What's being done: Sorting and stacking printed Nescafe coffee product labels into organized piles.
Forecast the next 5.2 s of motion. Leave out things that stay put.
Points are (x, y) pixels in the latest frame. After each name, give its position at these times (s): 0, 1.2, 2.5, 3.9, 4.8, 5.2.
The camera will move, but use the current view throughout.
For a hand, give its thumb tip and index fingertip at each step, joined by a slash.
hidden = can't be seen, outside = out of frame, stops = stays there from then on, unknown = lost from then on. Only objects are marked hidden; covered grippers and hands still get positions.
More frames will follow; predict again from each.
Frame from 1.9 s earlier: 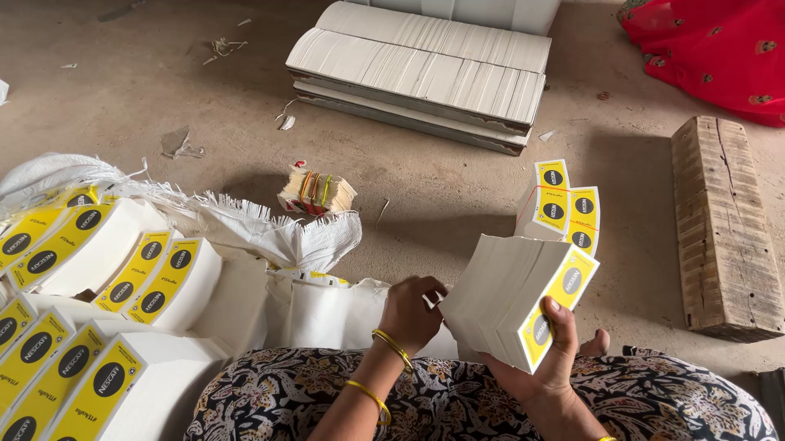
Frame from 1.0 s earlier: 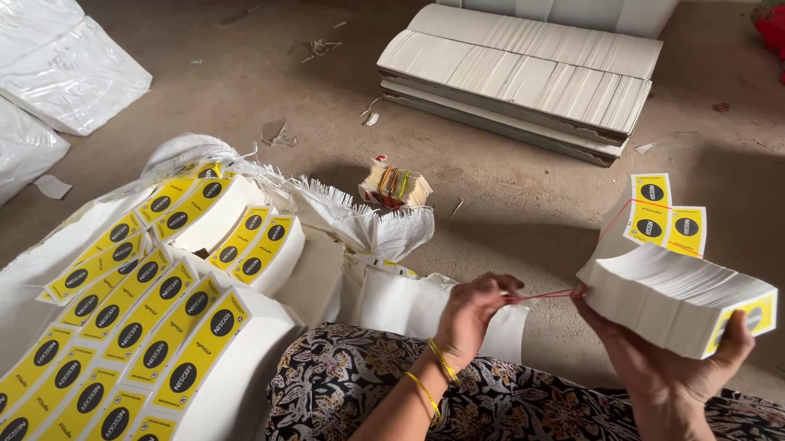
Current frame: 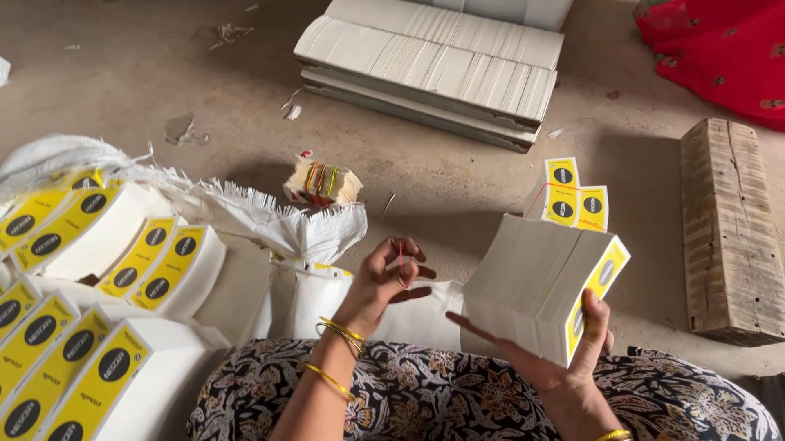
thick stack of yellow Nescafe labels: (546, 288) (523, 302) (443, 420) (400, 421) (427, 436) (419, 434)
red rubber band: (401, 263) (422, 288) (381, 315) (420, 434) outside outside
left hand: (416, 266)/(416, 255) (423, 268)/(448, 275) (386, 353)/(410, 321) outside (334, 436)/(365, 431) (305, 406)/(331, 404)
right hand: (608, 298)/(507, 279) (549, 331)/(515, 302) outside/(419, 399) (398, 440)/(396, 370) outside/(417, 417) outside/(423, 435)

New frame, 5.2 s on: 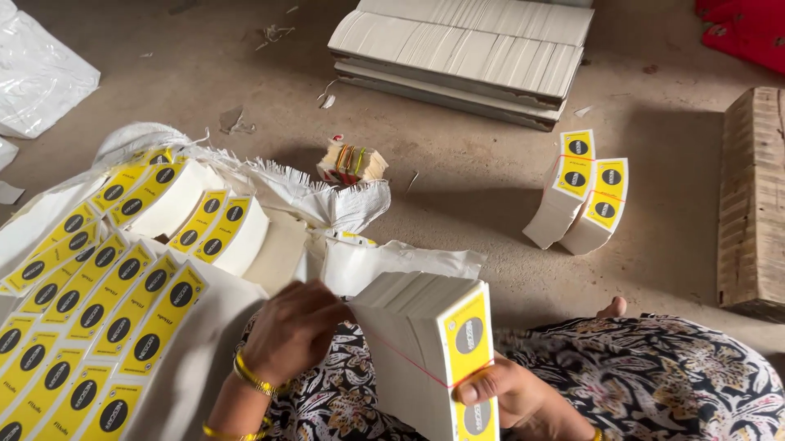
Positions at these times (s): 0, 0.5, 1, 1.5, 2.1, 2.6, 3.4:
thick stack of yellow Nescafe labels: (427, 355) (378, 413) (373, 434) (354, 429) (363, 412) (379, 384) (346, 333)
red rubber band: (444, 385) (419, 396) (412, 422) (391, 422) (384, 412) (381, 387) (346, 333)
left hand: (330, 318)/(349, 316) (274, 359)/(283, 345) (396, 403)/(416, 409) (401, 376)/(396, 391) (342, 356)/(360, 361) (223, 395)/(238, 371) (230, 408)/(231, 389)
right hand: (472, 393)/(432, 359) outside/(362, 359) outside/(383, 424) outside/(370, 375) outside/(368, 363) (384, 411)/(365, 370) (375, 333)/(354, 332)

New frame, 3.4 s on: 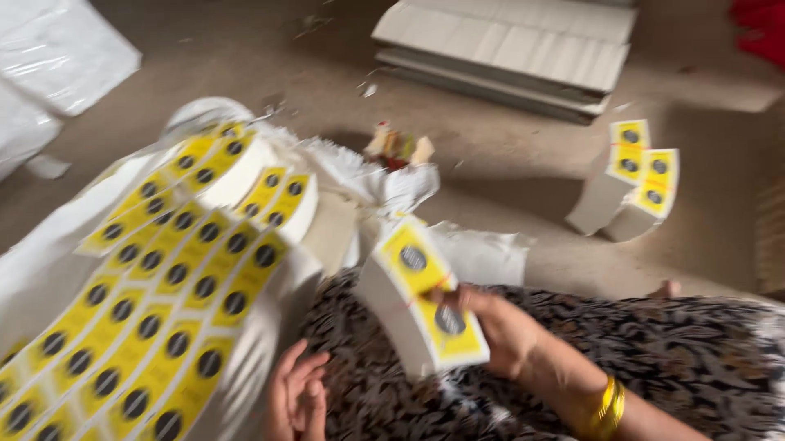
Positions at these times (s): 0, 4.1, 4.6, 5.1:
left hand: (304, 363)/(295, 350) (542, 388)/(536, 417) (552, 349)/(559, 361) (580, 415)/(544, 340)

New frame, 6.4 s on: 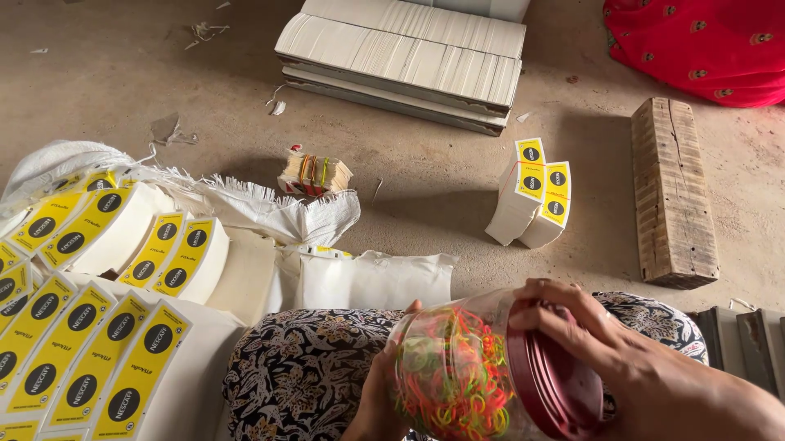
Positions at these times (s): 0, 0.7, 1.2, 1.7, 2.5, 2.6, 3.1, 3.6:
clear plastic jar of rubber bands: (472, 367) (480, 375) (461, 347) (459, 360) (436, 328) (439, 337) (435, 349) (428, 331)
maroon jar lid: (556, 370) (568, 380) (542, 326) (551, 357) (577, 277) (602, 289) (622, 399) (509, 321)
left hand: (391, 341)/(420, 310) (402, 341)/(441, 323) (383, 335)/(397, 301) (375, 337)/(398, 299) (363, 332)/(377, 298) (348, 336)/(373, 297) (340, 333)/(368, 293) (352, 333)/(365, 297)
right hand: (573, 433)/(520, 313) (579, 394)/(557, 435) (536, 382)/(536, 265) (581, 382)/(542, 384) (570, 359)/(553, 218) (587, 375)/(561, 237) (601, 411)/(560, 325) (510, 405)/(475, 265)

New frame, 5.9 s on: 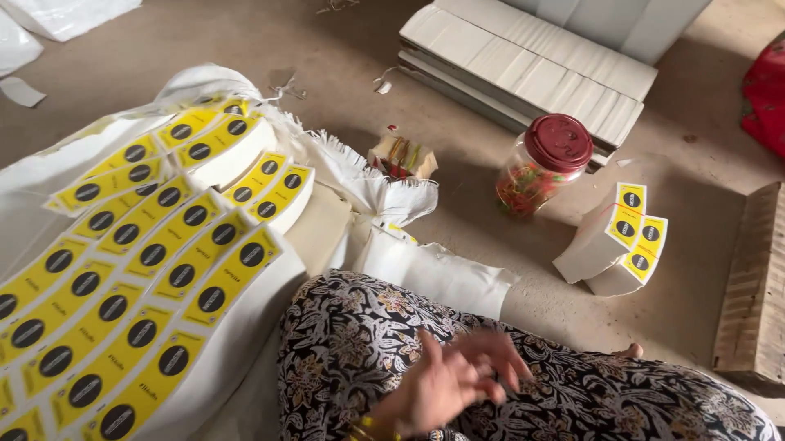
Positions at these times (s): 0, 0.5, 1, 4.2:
left hand: (425, 316)/(492, 339) outside/(493, 433) (357, 324)/(373, 307) (462, 335)/(451, 317)

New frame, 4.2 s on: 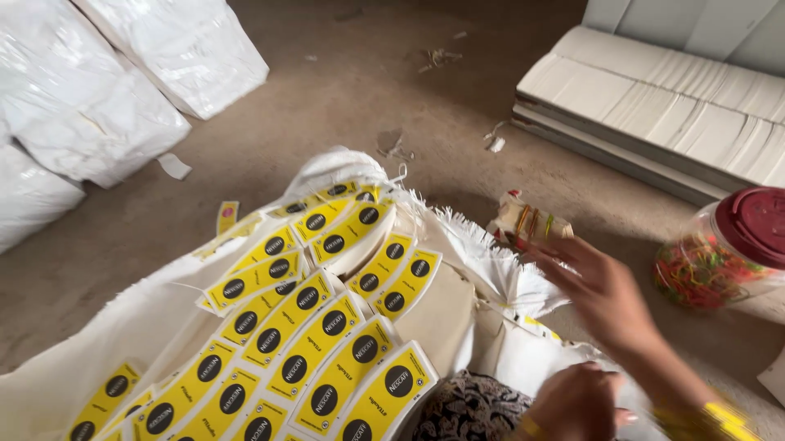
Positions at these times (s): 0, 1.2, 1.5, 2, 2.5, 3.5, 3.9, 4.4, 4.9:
loose bunch of yellow Nescafe labels: (351, 229) (351, 229) (351, 229) (355, 219) (360, 212) (376, 215) (382, 212) (486, 331) outside
left hand: outside/(610, 431) (334, 171)/(335, 173) (345, 172)/(334, 180) (353, 208)/(324, 205) (365, 208)/(344, 209) (321, 227)/(311, 223) (281, 245)/(273, 242) (309, 245)/(305, 221) outside/(496, 405)
right hand: (541, 264)/(536, 244) (627, 381)/(619, 375) (536, 354)/(526, 349) (342, 218)/(352, 234) (345, 215)/(379, 233) (372, 218)/(376, 213) (384, 220)/(385, 216) (492, 337)/(480, 315) outside

